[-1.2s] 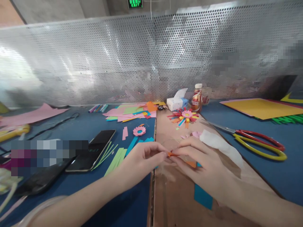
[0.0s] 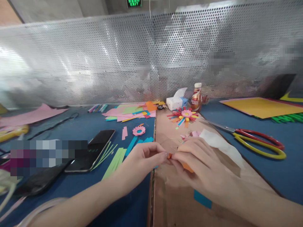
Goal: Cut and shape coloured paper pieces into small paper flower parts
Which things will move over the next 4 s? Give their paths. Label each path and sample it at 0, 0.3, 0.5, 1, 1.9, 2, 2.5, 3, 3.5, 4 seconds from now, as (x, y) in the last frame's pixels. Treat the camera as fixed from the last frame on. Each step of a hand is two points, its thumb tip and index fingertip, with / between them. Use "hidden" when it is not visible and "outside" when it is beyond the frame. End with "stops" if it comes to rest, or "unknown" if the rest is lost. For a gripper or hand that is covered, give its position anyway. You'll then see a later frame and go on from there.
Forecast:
right hand: (177, 158)/(175, 162) (179, 156)/(177, 161) (178, 156)/(176, 161) (177, 153)/(177, 159) (178, 155)/(177, 158) (177, 154)/(177, 155) (177, 153)/(173, 153) (177, 154)/(172, 154) stops

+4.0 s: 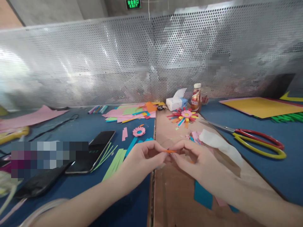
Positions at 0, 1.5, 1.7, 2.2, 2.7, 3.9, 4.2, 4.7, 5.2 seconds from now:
small folded orange paper piece: (170, 151) (171, 152) (171, 152) (169, 158) (171, 158) (173, 163) (171, 160) (169, 157) (168, 158)
left hand: (168, 155)/(168, 158) (169, 154)/(169, 157) (169, 151)/(172, 157) (170, 152)/(174, 167) (167, 152)/(168, 162) (170, 158)/(170, 166) (169, 150)/(170, 165) (168, 150)/(167, 162) (168, 150)/(167, 165)
right hand: (174, 154)/(170, 154) (175, 154)/(171, 157) (177, 155)/(173, 159) (174, 161)/(175, 169) (180, 156)/(177, 163) (176, 157)/(180, 170) (179, 159)/(178, 167) (180, 157)/(174, 157) (179, 161)/(173, 163)

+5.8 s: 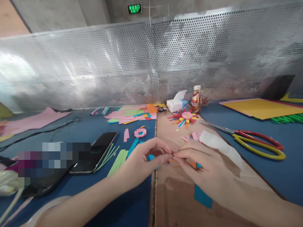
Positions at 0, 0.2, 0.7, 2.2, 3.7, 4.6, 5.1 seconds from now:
left hand: (170, 156)/(170, 155) (169, 154)/(168, 156) (165, 151)/(164, 156) (165, 152)/(165, 157) stops

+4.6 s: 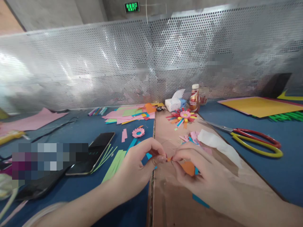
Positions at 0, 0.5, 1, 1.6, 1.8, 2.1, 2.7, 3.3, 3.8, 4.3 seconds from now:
right hand: (181, 160)/(175, 164) (179, 160)/(175, 163) (178, 160)/(173, 159) (177, 159)/(171, 160) (177, 159)/(171, 161) (178, 160)/(172, 161) (179, 157)/(175, 161) (175, 154)/(171, 159) stops

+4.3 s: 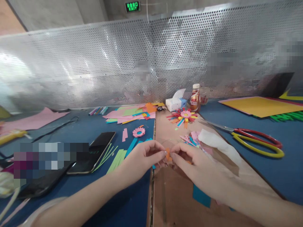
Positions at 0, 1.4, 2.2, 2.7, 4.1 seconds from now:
small folded orange paper piece: (168, 154) (164, 149) (166, 151) (167, 153) (169, 154)
right hand: (173, 153)/(170, 158) (173, 156)/(169, 159) (172, 158)/(166, 152) (175, 157)/(168, 157) (173, 150)/(169, 155)

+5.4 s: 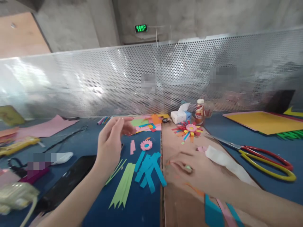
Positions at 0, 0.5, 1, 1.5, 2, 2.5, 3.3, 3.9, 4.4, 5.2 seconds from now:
small folded orange paper piece: (169, 162) (159, 149) (151, 139) (149, 143) (153, 146) (156, 135) (153, 139) (155, 141) (150, 138) (150, 139)
left hand: (126, 122)/(136, 123) (139, 135)/(140, 140) (150, 137)/(155, 142) (152, 144)/(154, 145) (153, 143)/(153, 148) (144, 136)/(146, 139) (137, 135)/(140, 134) (146, 148)/(145, 136) (147, 142)/(148, 137) (148, 142)/(149, 142)
right hand: (176, 161)/(174, 167) (160, 146)/(159, 147) (157, 140)/(155, 143) (153, 141)/(153, 142) (155, 143)/(155, 144) (154, 132)/(157, 135) (151, 135)/(150, 134) (152, 136)/(152, 134) (148, 133)/(147, 130) (149, 135)/(147, 131)

